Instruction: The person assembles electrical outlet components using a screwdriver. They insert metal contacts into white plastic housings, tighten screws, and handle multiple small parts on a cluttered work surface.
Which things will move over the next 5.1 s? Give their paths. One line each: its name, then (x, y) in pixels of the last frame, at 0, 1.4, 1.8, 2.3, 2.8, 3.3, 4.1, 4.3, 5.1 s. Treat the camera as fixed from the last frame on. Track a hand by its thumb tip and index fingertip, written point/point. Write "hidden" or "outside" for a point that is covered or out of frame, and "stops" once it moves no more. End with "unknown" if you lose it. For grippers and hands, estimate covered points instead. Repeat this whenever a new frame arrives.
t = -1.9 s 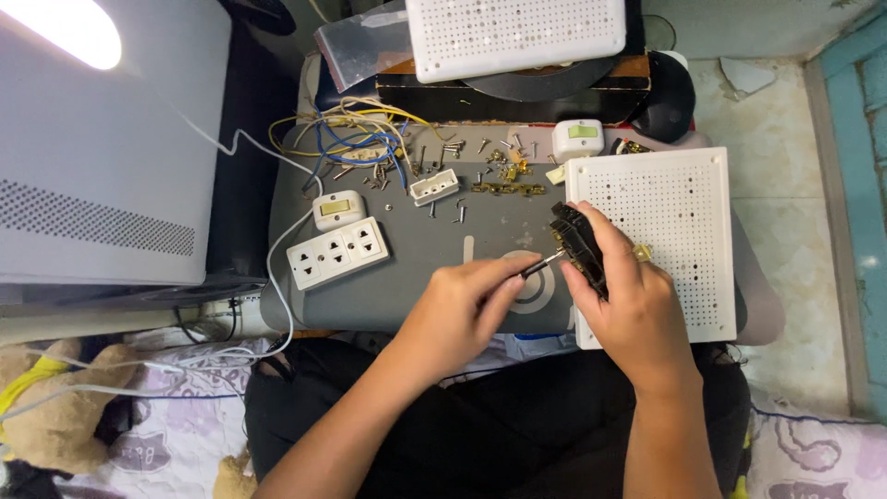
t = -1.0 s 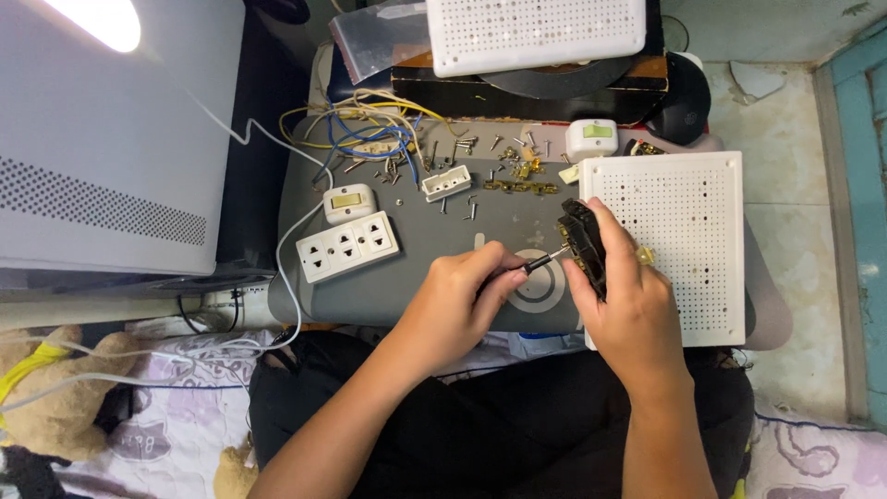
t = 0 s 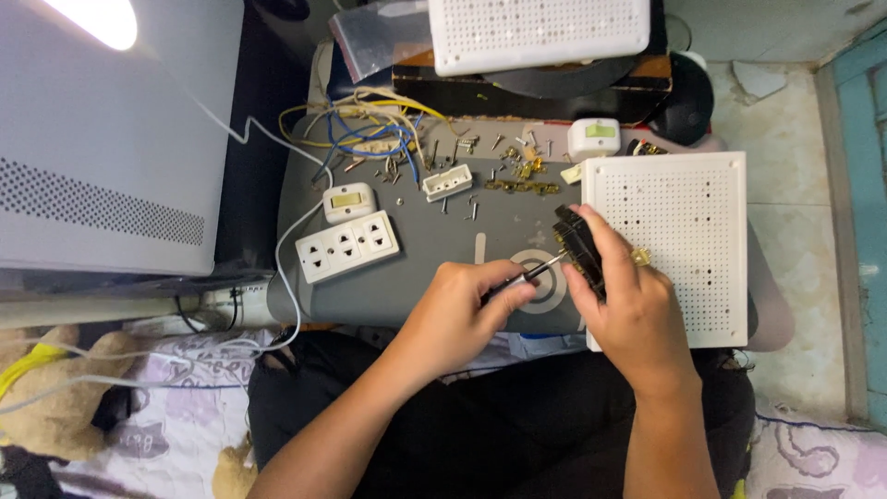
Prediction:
small black screwdriver: (534, 272) (534, 269) (530, 271) (530, 268) (520, 261) (525, 253) (523, 256) (517, 249) (478, 221)
black socket base: (581, 251) (577, 250) (576, 250) (581, 252) (546, 261) (538, 261) stops
brass contact strip: hidden hidden hidden (561, 250) (525, 255) hidden hidden hidden (516, 251)
left hand: (530, 288)/(527, 291) (523, 290)/(514, 296) (511, 273)/(518, 297) (513, 274)/(512, 301) (510, 263)/(507, 261) (509, 255)/(499, 259) (509, 255)/(491, 263) (506, 251)/(487, 257) (476, 233)/(466, 230)
right hand: (565, 263)/(580, 198) (562, 263)/(578, 201) (560, 265)/(579, 202) (561, 261)/(598, 188) (524, 285)/(551, 209) (529, 296)/(546, 215) (527, 297)/(540, 221) (529, 295)/(541, 220) (532, 280)/(548, 210)

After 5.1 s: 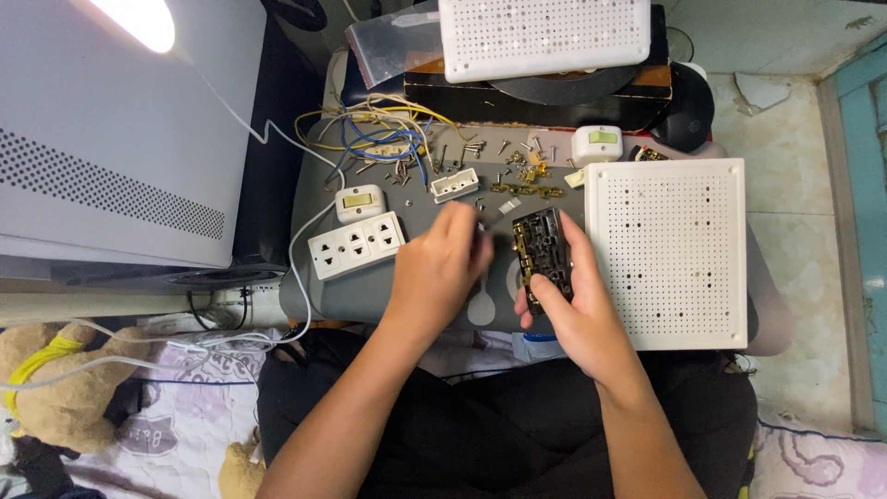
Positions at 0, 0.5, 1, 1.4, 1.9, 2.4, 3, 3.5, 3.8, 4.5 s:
small black screwdriver: (486, 223) (479, 225) (486, 236) (480, 232) (460, 221) (458, 224) (507, 217) (516, 225) (521, 230) (533, 241)
black socket base: (543, 256) (545, 248) (541, 241) (536, 244) (548, 239) (566, 237) (525, 238) (509, 229) (508, 227) (548, 254)
white perforated square panel: (667, 254) (667, 254) (667, 254) (667, 254) (667, 254) (667, 254) (667, 254) (654, 249) (667, 256) (872, 281)
brass contact strip: (523, 252) (525, 244) (523, 235) (515, 241) (477, 218) (453, 237) hidden hidden hidden (473, 232)
left hand: (484, 235)/(474, 231) (480, 238)/(480, 221) (530, 267)/(513, 239) (516, 249)/(505, 242) (473, 242)/(457, 237) (452, 256)/(432, 251) (525, 275)/(508, 212) (518, 262)/(488, 208) (514, 257)/(486, 206) (535, 281)/(526, 235)
right hand: (538, 281)/(554, 214) (530, 279)/(553, 210) (524, 276)/(541, 204) (532, 274)/(535, 209) (554, 270)/(553, 214) (562, 271)/(571, 228) (548, 262)/(544, 228) (742, 223)/(758, 206) (759, 228)/(741, 225) outside

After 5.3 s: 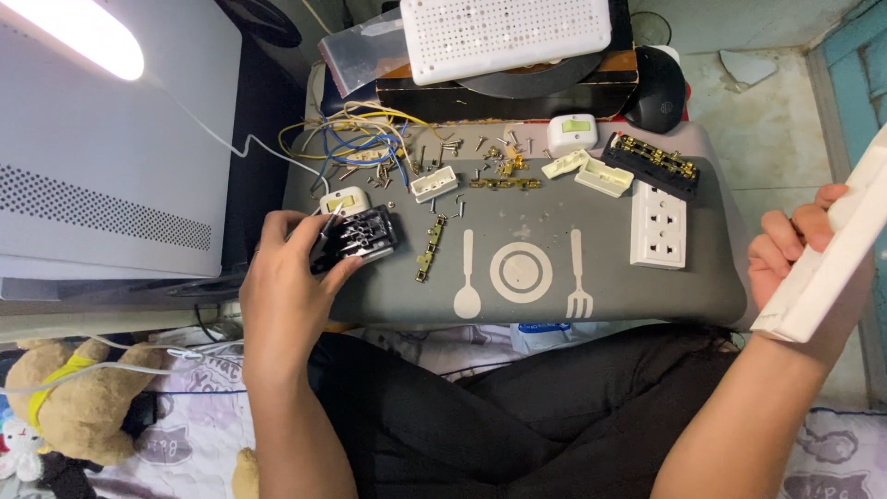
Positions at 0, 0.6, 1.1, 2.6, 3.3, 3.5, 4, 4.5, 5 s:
small black screwdriver: (328, 223) (427, 229) (512, 234) (470, 126) (464, 217) (469, 220) (454, 229) (502, 263) (510, 263)
black socket base: (355, 237) (365, 231) (326, 244) stops
black socket base with brass contacts: (651, 164) (651, 164) (651, 164) (512, 144) (482, 230) (497, 233) (538, 257) (563, 267) (560, 269)
white perforated square panel: (832, 247) (840, 251) (833, 238) (678, 224) (617, 248) (606, 250) stops
left hand: (356, 262)/(331, 223) (374, 230)/(366, 220) (517, 239)/(505, 237) (517, 173)/(490, 138) (478, 262)/(463, 208) (499, 264)/(466, 218) (454, 244)/(471, 232) (484, 273)/(491, 254) (492, 273)/(500, 252)
right hand: (848, 213)/(837, 193) (854, 216)/(849, 195) (863, 202)/(842, 209) (762, 201)/(735, 211) (654, 219)/(691, 201) (532, 257)/(560, 196) (570, 239)/(563, 184) (579, 242)/(558, 188) (578, 235)/(543, 196)

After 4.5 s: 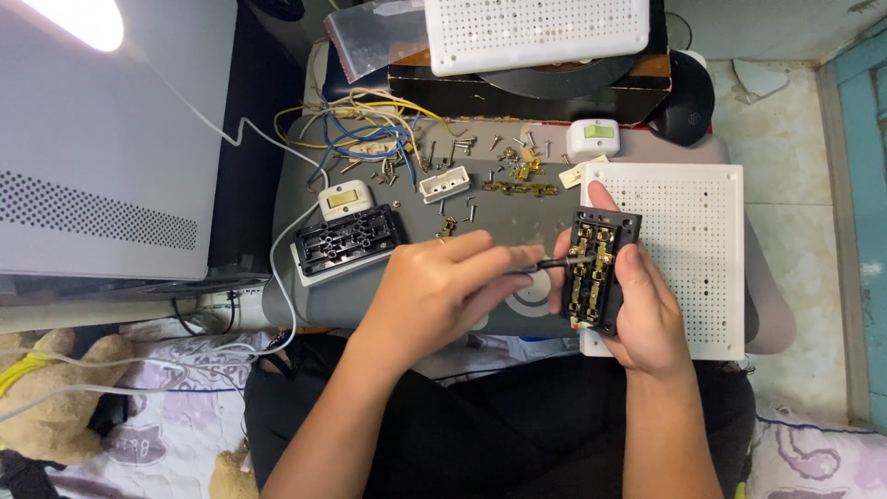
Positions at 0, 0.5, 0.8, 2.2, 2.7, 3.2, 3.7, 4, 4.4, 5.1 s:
small black screwdriver: (546, 265) (549, 264) (551, 262) (538, 258) (532, 263) (528, 264) (513, 270) (515, 267) (522, 267) (516, 262)
black socket base with brass contacts: (599, 270) (593, 272) (592, 272) (595, 260) (589, 269) (581, 271) (578, 272) (576, 272) (574, 271) (582, 270)
left hand: (526, 274)/(535, 254) (529, 273)/(540, 252) (529, 271)/(536, 254) (523, 273)/(518, 263) (517, 270)/(501, 270) (506, 271)/(494, 271) (519, 288)/(515, 247) (508, 282)/(499, 261) (500, 274)/(496, 267) (504, 273)/(499, 263)
right hand: (628, 246)/(597, 186) (623, 238)/(580, 194) (620, 238)/(581, 194) (610, 240)/(599, 184) (610, 248)/(587, 192) (599, 247)/(574, 194) (596, 248)/(566, 195) (595, 247)/(569, 196) (594, 248)/(569, 197) (600, 239)/(566, 196)

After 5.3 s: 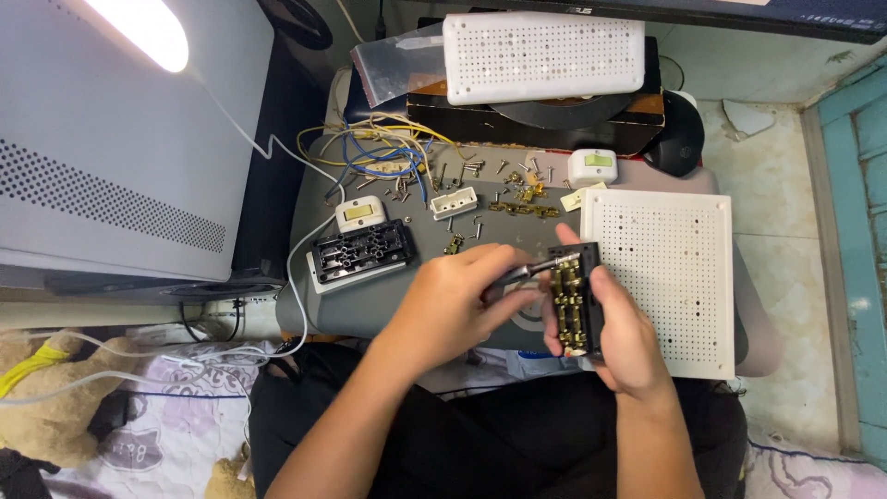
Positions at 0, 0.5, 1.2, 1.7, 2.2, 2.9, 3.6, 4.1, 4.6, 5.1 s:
small black screwdriver: (524, 273) (556, 288) (555, 291) (556, 288) (557, 290) (488, 224) (536, 279) (543, 278) stops
black socket base with brass contacts: (575, 299) (561, 304) (559, 305) (558, 306) (560, 306) (575, 299) (596, 291) stops
left hand: (532, 295)/(528, 272) (538, 291)/(527, 286) (540, 293)/(520, 286) (541, 291)/(529, 280) (535, 285)/(523, 281) (458, 241)/(454, 249) (518, 288)/(525, 275) (522, 288)/(526, 274) (519, 287)/(523, 273) (522, 278)/(525, 275)
right hand: (597, 272)/(561, 234) (576, 275)/(545, 237) (576, 271)/(546, 232) (575, 270)/(541, 235) (582, 267)/(544, 233) (606, 267)/(563, 226) (620, 268)/(583, 223) (619, 266)/(570, 250) (621, 266)/(571, 257) (620, 267)/(567, 268)

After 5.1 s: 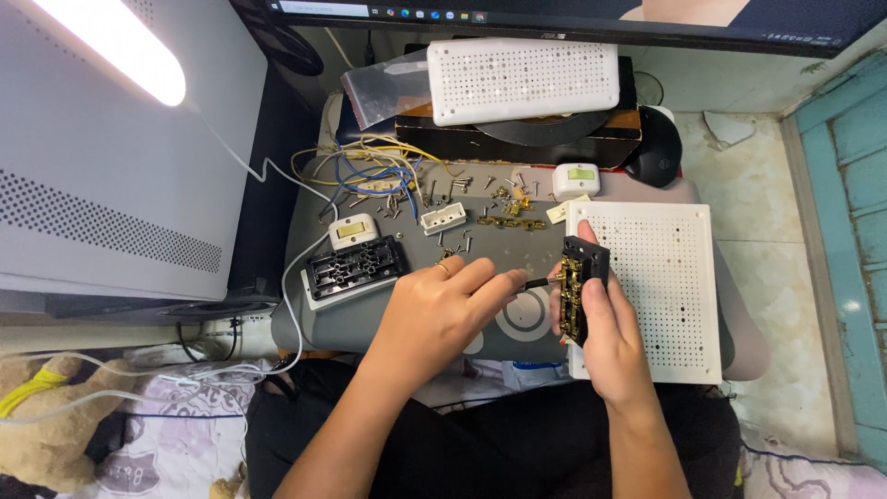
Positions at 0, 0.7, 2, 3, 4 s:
small black screwdriver: (532, 284) (521, 290) (530, 287) (514, 294) (521, 291)
left hand: (508, 283)/(511, 280) (520, 307)/(511, 290) (504, 292)/(493, 295) (514, 312)/(509, 289) (505, 301)/(503, 293)
right hand: (601, 270)/(552, 272) (607, 277)/(579, 227) (603, 279)/(577, 227) (564, 294)/(574, 231) (564, 294)/(572, 232)

